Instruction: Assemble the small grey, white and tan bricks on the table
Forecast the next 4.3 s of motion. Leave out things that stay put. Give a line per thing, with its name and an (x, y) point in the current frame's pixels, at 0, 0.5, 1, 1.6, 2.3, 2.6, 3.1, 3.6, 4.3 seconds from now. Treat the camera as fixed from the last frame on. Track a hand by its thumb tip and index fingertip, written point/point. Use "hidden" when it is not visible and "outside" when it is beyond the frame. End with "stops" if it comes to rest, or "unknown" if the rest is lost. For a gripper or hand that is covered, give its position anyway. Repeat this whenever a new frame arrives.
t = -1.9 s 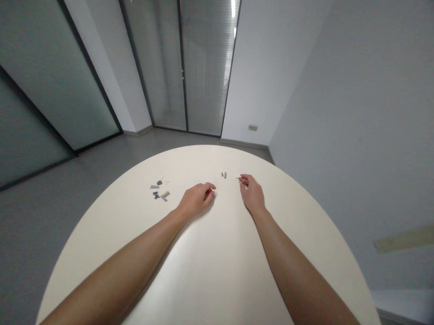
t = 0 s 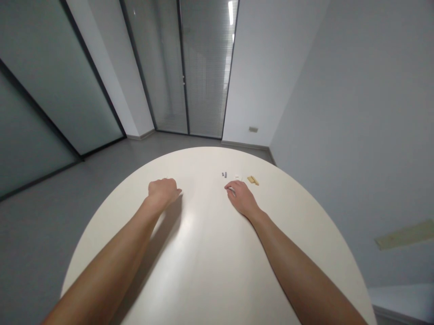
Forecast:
left hand: (180, 191)/(171, 191) (173, 190)/(174, 190) (179, 183)/(183, 182) (188, 187)/(195, 183) (209, 196)/(216, 190) (209, 195)/(216, 190) (211, 191)/(213, 190) stops
right hand: (230, 191)/(225, 190) (230, 191)/(225, 190) (230, 191)/(225, 189) (229, 191)/(225, 190) (222, 193)/(219, 192) (217, 195)/(215, 196) (221, 189)/(219, 188) stops

